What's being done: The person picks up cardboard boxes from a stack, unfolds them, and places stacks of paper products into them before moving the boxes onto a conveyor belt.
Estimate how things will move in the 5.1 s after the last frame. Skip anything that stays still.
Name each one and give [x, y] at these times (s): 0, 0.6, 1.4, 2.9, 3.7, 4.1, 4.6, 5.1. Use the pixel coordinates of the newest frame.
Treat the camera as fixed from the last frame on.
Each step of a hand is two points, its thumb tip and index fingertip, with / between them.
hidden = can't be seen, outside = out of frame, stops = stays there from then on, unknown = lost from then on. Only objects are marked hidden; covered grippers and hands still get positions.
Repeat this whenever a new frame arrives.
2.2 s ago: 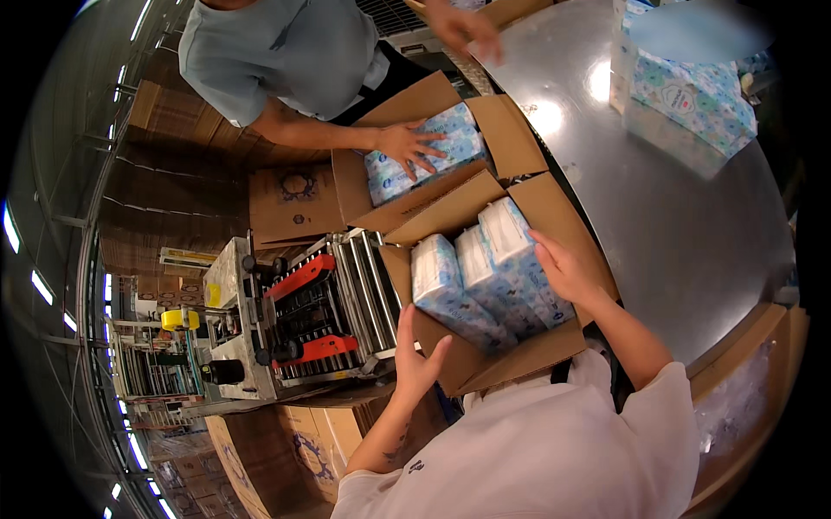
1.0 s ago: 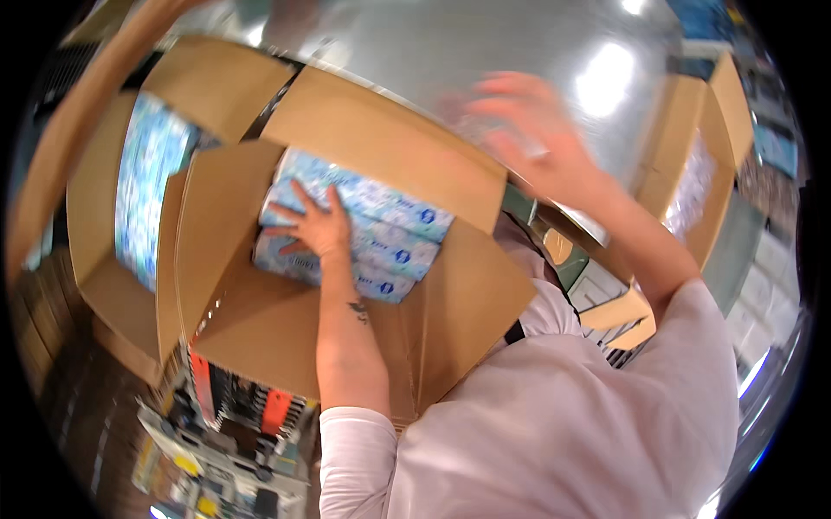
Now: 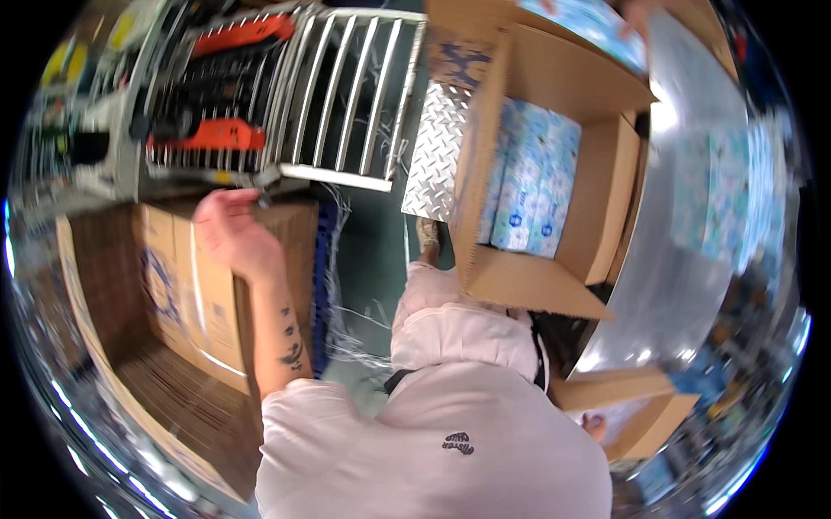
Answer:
three blue floral tissue packs: hidden hidden hidden [725, 197] [733, 177] [703, 181] [701, 180] [691, 179]
left hand: [222, 209]/[236, 196] [426, 277]/[413, 273] [363, 287]/[361, 289] [550, 171]/[548, 154] [455, 193]/[448, 172] [465, 236]/[445, 211] [454, 261]/[433, 245] [547, 250]/[527, 209]
right hand: [586, 416]/[594, 419] [687, 403]/[700, 404] [662, 225]/[679, 222] [591, 439]/[596, 443] [701, 197]/[733, 186] [737, 130]/[745, 137] [735, 122]/[740, 134] [718, 118]/[709, 125]

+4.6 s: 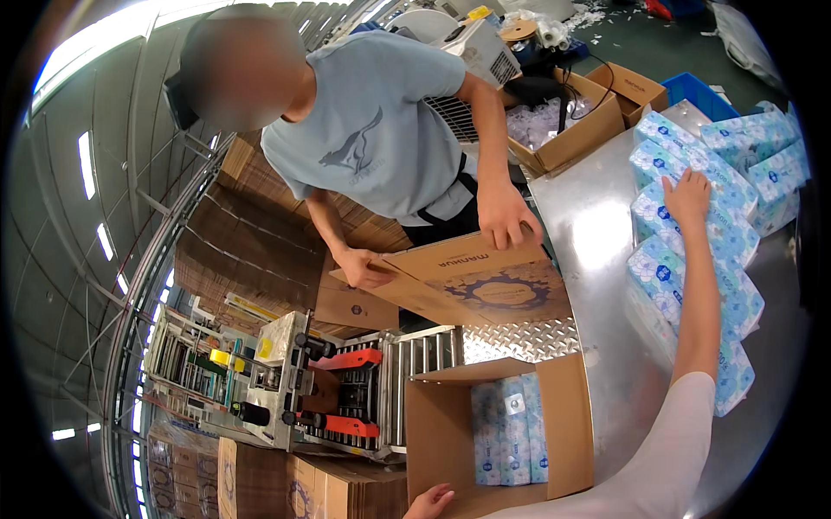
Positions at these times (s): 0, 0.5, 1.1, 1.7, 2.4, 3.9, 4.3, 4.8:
brown printed cardboard box: [496, 435] [496, 435] [496, 435] [496, 435] [496, 435] [496, 435] [508, 442] [532, 440]
three blue floral tissue packs: [695, 279] [672, 303] [662, 400] [606, 390] [470, 439] [502, 433] [500, 441] [534, 438]
left hand: [451, 492]/[447, 485] [484, 477]/[475, 454] [584, 483]/[605, 438] [494, 440]/[528, 398] [454, 422]/[438, 397] [475, 485]/[476, 464] [415, 399]/[411, 393] [505, 387]/[495, 375]
right hand: [672, 176]/[690, 169] [648, 216]/[657, 226] [769, 330]/[764, 319] [712, 353]/[694, 339] [477, 414]/[490, 385] [484, 427]/[491, 401] [510, 436]/[510, 421] [594, 500]/[586, 500]

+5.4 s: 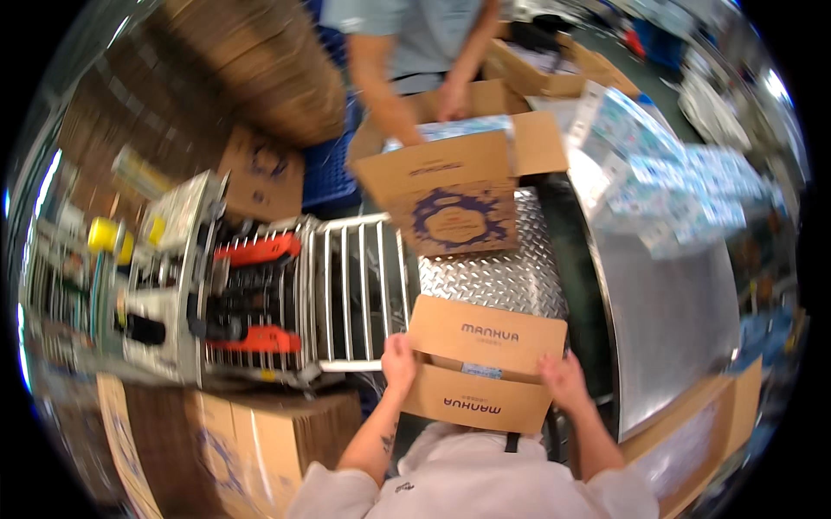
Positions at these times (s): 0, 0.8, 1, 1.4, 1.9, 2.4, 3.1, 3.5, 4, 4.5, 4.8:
brown printed cardboard box: [480, 366] [309, 271] [289, 279] [250, 291] [242, 294] hidden hidden hidden hidden hidden hidden
bundle of flattened cardboard boxes: [140, 444] [140, 444] [140, 444] [140, 444] [140, 444] [140, 444] outside outside outside outside outside
left hand: [401, 338]/[401, 341] [351, 269]/[329, 256] [320, 267]/[300, 259] [317, 336]/[298, 328] outside outside outside outside outside outside outside
right hand: [551, 362]/[543, 357] [380, 252]/[398, 256] [348, 245]/[365, 248] [361, 293]/[365, 293] [484, 330]/[485, 327] [320, 437]/[321, 434] [297, 472]/[290, 469] [244, 504]/[246, 502] [222, 512]/[222, 508] [222, 514]/[224, 512] [226, 516]/[228, 514]

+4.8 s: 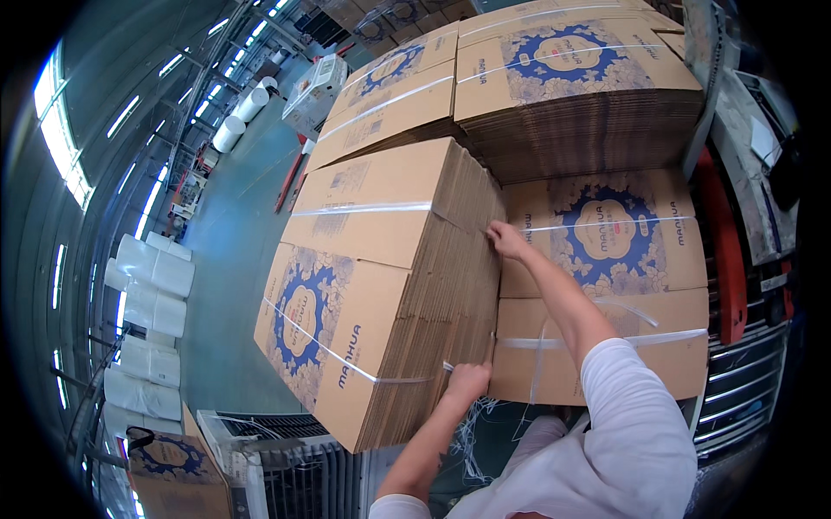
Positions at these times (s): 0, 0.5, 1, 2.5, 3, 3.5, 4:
bundle of flattened cardboard boxes: [379, 288] [435, 295] [515, 295] [545, 282] [564, 270] [565, 269] [560, 274]
blue utility knife: [775, 219] [775, 219] [775, 219] [670, 197] [703, 213] [695, 214] [700, 227]
left hand: [482, 378]/[481, 373] [551, 377]/[549, 371] outside [476, 486]/[451, 479] [543, 454]/[530, 436] stops
right hand: [487, 230]/[491, 232] [549, 220]/[560, 229] [656, 222]/[661, 236] [666, 208]/[663, 212] [694, 231]/[691, 235] [689, 236]/[685, 236] [694, 239]/[690, 237]

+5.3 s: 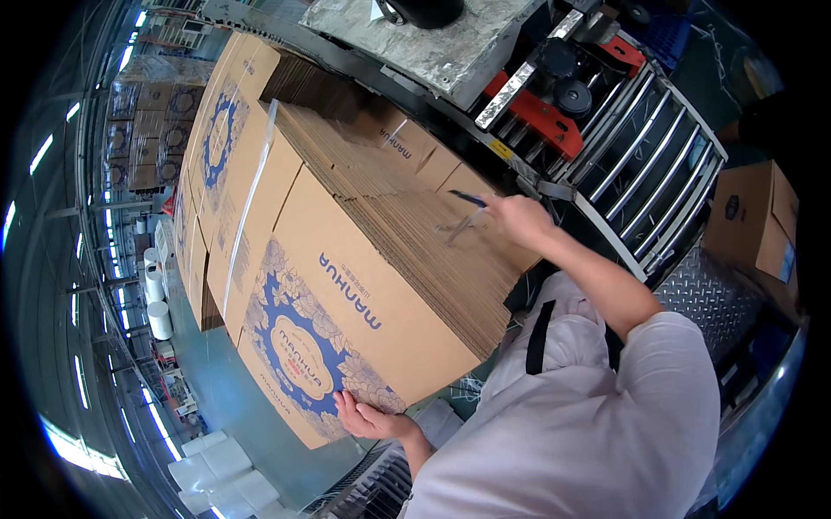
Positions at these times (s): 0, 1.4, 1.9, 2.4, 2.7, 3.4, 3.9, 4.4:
blue utility knife: [471, 200] [428, 76] [446, 30] stops
brown printed cardboard box: hidden [286, 283] [275, 308] [133, 422] hidden [753, 375] [762, 379] [718, 352]
left hand: [359, 399]/[344, 386] [431, 381]/[402, 359] [448, 389]/[447, 355] unknown
right hand: [495, 215]/[492, 205] [452, 89]/[449, 81] [502, 109]/[489, 92] [638, 355]/[641, 345] [622, 468]/[680, 445] unknown

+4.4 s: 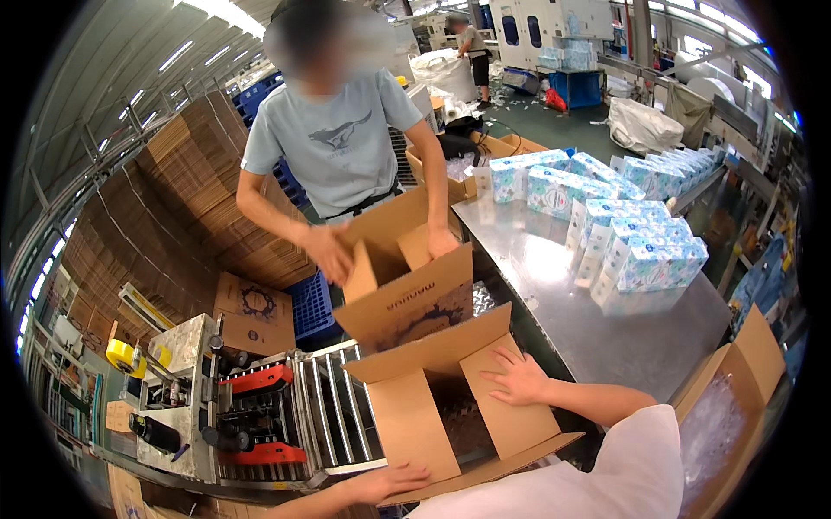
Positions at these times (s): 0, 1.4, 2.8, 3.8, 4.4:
brown printed cardboard box: [457, 413] [401, 443] [467, 392] stops
three blue floral tissue packs: [647, 253] [647, 253] [648, 263] [657, 272] [611, 284]
left hand: [410, 490]/[432, 472] [419, 477]/[412, 451] [455, 419]/[426, 398] [619, 290]/[612, 286] [573, 283]/[566, 287]
right hand: [493, 396]/[483, 373] [505, 368]/[505, 382] [624, 228]/[626, 226] [682, 281]/[677, 286] [646, 271]/[626, 276]

